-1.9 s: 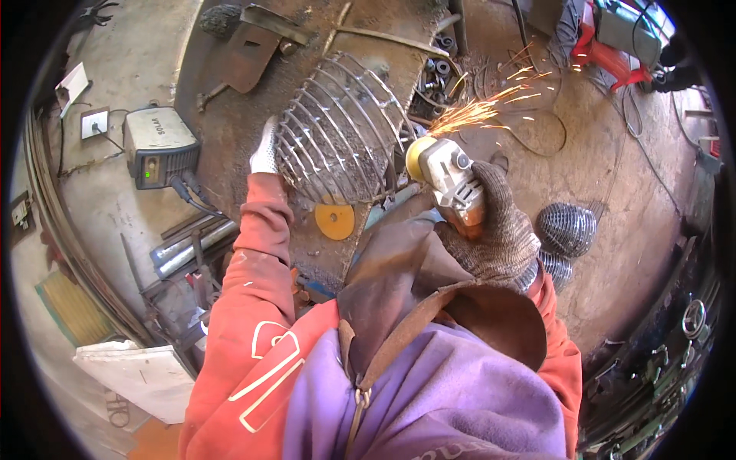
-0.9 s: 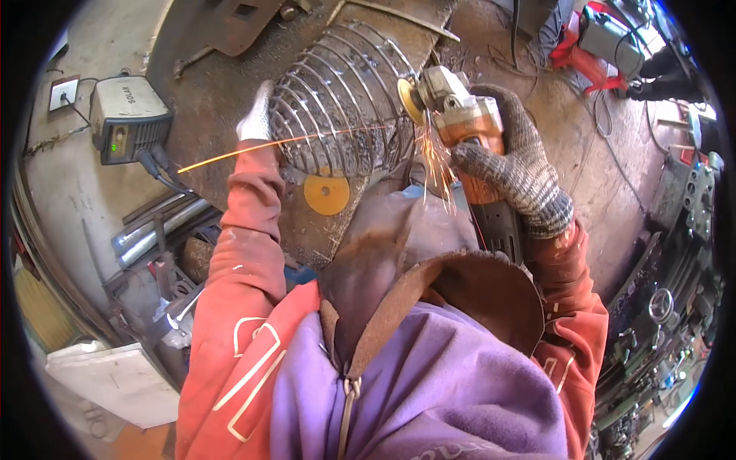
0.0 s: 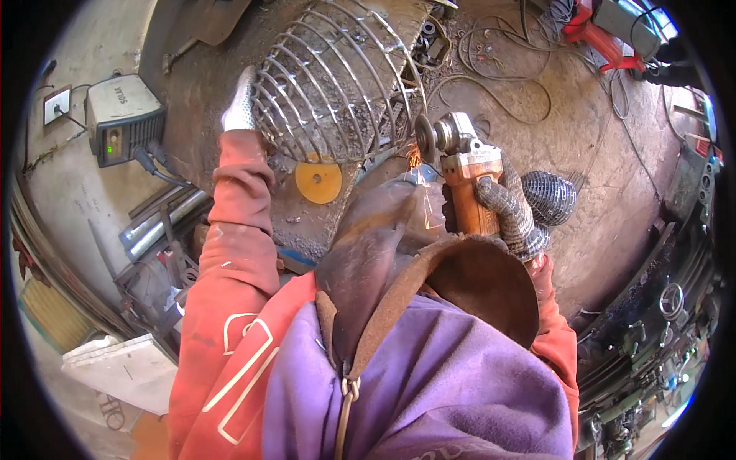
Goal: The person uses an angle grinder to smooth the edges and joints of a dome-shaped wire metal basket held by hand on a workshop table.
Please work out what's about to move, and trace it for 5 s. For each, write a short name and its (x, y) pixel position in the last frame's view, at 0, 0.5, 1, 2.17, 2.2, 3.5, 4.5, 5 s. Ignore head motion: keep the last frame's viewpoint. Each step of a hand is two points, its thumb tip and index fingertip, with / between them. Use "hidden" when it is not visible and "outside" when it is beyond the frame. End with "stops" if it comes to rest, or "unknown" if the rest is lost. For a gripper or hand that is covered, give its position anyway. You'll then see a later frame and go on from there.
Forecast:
dome-shaped wire metal basket: (337, 85) (349, 85) (323, 105) (337, 111) (338, 111) (335, 110) (331, 109) (338, 111)
orange and silver angle grinder: (469, 170) (473, 166) (511, 180) (455, 169) (455, 169) (436, 192) (462, 162) (472, 114)
left hand: (250, 71)/(266, 83) (258, 72)/(273, 86) (288, 22)/(287, 33) (341, 20)/(308, 20) (341, 20)/(309, 20) (337, 20)/(306, 13) (337, 22)/(312, 24) (343, 22)/(311, 24)
right hand: (482, 182)/(469, 150) (478, 187)/(478, 155) (508, 217)/(520, 162) (444, 217)/(447, 161) (444, 216)/(451, 158) (425, 224)/(428, 174) (448, 198)/(476, 139) (474, 153)/(486, 85)

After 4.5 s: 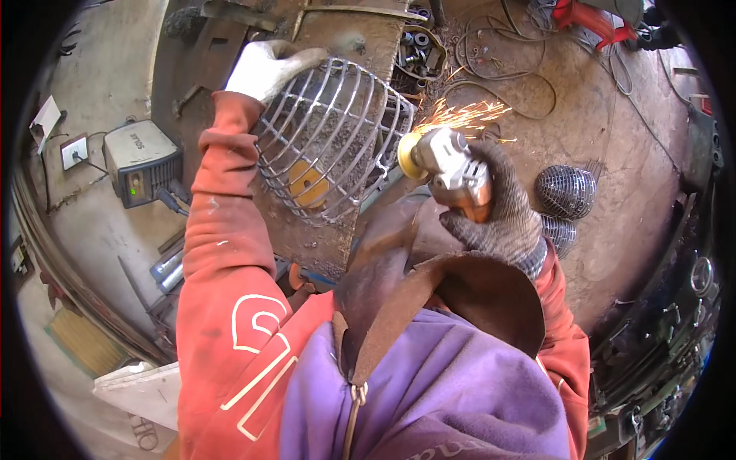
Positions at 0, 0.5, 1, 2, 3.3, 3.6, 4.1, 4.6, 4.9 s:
dome-shaped wire metal basket: (330, 138) (335, 140) (338, 141) (340, 145) (343, 148) (345, 149) (345, 143) stops
orange and silver angle grinder: (455, 171) (457, 122) (447, 125) (455, 135) (479, 172) (480, 173) (469, 145) (472, 143) (476, 114)
left hand: (319, 56)/(299, 60) (323, 57)/(296, 62) (332, 60)/(300, 62) (343, 61)/(306, 62) (350, 58)/(315, 59) (348, 60)/(320, 54) (336, 76)/(302, 59) (322, 72)/(293, 76) (320, 73)/(288, 79)
right hand: (448, 208)/(464, 146) (466, 161)/(465, 91) (463, 174)/(435, 97) (468, 176)/(465, 112) (504, 175)/(479, 185) (511, 167)/(475, 184) (482, 195)/(478, 109) (480, 185)/(466, 114) (499, 155)/(461, 84)

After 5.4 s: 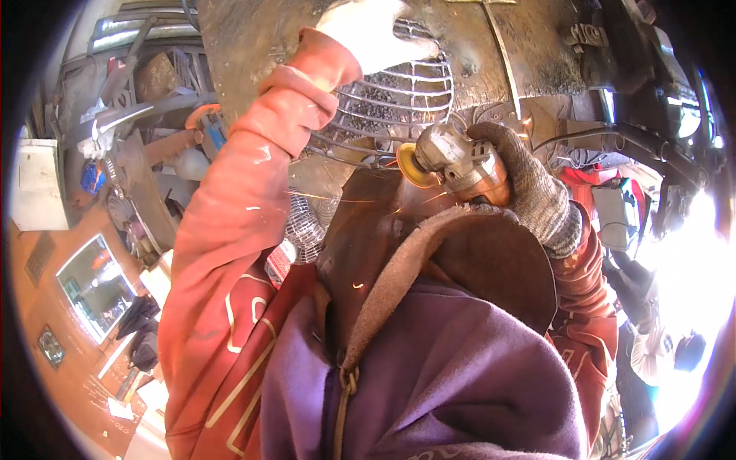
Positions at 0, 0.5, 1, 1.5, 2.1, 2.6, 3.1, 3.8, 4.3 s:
dome-shaped wire metal basket: (383, 94) (379, 99) (379, 99) (386, 102) (376, 94) (370, 93) (361, 94) (353, 75) (353, 73)
orange and silver angle grinder: (465, 164) (480, 163) (477, 140) (486, 125) (483, 192) (475, 168) (459, 197) (417, 195) (413, 190)
left hand: (433, 46)/(401, 10) (430, 46)/(400, 10) (429, 44)/(399, 13) (431, 45)/(395, 14) (416, 33)/(389, 9) (408, 32)/(388, 11) (393, 26)/(378, 8) (397, 3)/outside (394, 4)/outside
right hand: (466, 193)/(469, 128) (477, 205)/(491, 133) (483, 192)/(477, 112) (503, 168)/(474, 99) (479, 221)/(495, 174) (468, 205)/(482, 153) (441, 224)/(472, 184) (415, 201)/(425, 191) (441, 194)/(424, 174)

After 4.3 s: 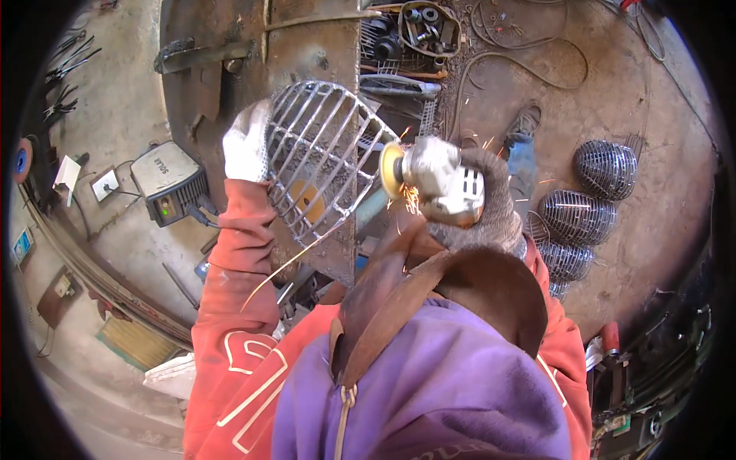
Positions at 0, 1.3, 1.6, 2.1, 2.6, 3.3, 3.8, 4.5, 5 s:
orange and silver angle grinder: (444, 182) (455, 184) (459, 192) (476, 153) (458, 118) (442, 110) (449, 107) (495, 87) (509, 107)
left hand: (264, 107)/(267, 103) (272, 95)/(275, 93) (272, 95)/(276, 92) (272, 99)/(275, 96) (281, 112)/(275, 109) (291, 116)/(282, 114) (292, 116)/(281, 112) (239, 190)/(248, 179) (273, 191)/(287, 172)
right hand: (472, 153)/(437, 157) (457, 207)/(449, 159) (438, 228)/(474, 162) (465, 188)/(484, 126) (480, 166)/(452, 85) (466, 145)/(428, 82) (479, 147)/(433, 82) (511, 124)/(485, 60) (525, 158)/(504, 76)

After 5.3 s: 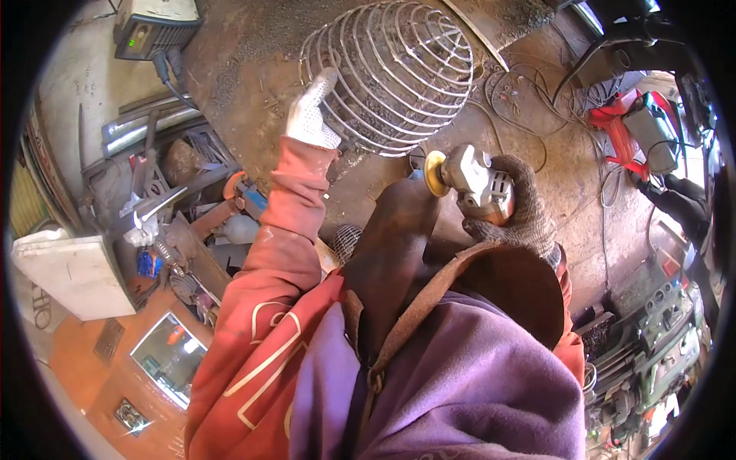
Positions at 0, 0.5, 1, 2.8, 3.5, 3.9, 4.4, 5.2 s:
dome-shaped wire metal basket: (388, 78) (394, 74) (395, 75) (413, 73) (411, 77) (403, 78) (399, 76) (392, 77)
orange and silver angle grinder: (477, 184) (438, 165) (429, 167) (464, 143) (467, 194) (473, 174) (474, 157) (472, 148)
left hand: (325, 74)/(345, 72) (337, 83)/(347, 74) (334, 80)/(343, 73) (379, 28)/(360, 13) (383, 32)/(361, 13) (377, 38)/(356, 14) (361, 42)/(347, 19) (350, 45)/(334, 23)
right hand: (469, 223)/(490, 162) (429, 187)/(452, 143) (431, 201)/(452, 152) (450, 174)/(470, 124) (499, 185)/(460, 188) (462, 184)/(483, 153) (457, 181)/(489, 140) (457, 175)/(477, 141)

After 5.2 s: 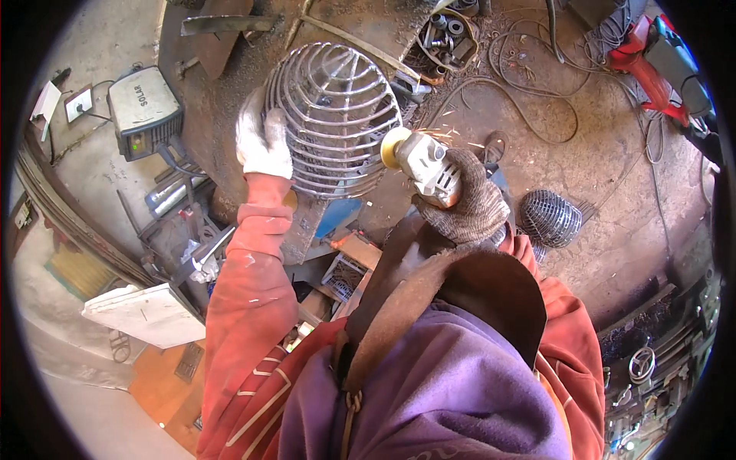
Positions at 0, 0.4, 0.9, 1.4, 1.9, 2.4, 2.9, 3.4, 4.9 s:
orange and silver angle grinder: (429, 169) (431, 168) (420, 177) (432, 170) (444, 155) (446, 147) (453, 140) (464, 141) (452, 149)
left hand: (278, 111)/(261, 93) (275, 113)/(260, 93) (267, 113)/(261, 92) (274, 110)/(262, 90) (290, 109)/(268, 88) (296, 109)/(270, 86) stops
right hand: (418, 204)/(434, 159) (411, 201)/(436, 159) (406, 203)/(425, 161) (441, 171)/(436, 149) (438, 194)/(456, 133) (444, 191)/(457, 122) (457, 177)/(458, 108) (456, 177)/(477, 119) (443, 180)/(457, 137)

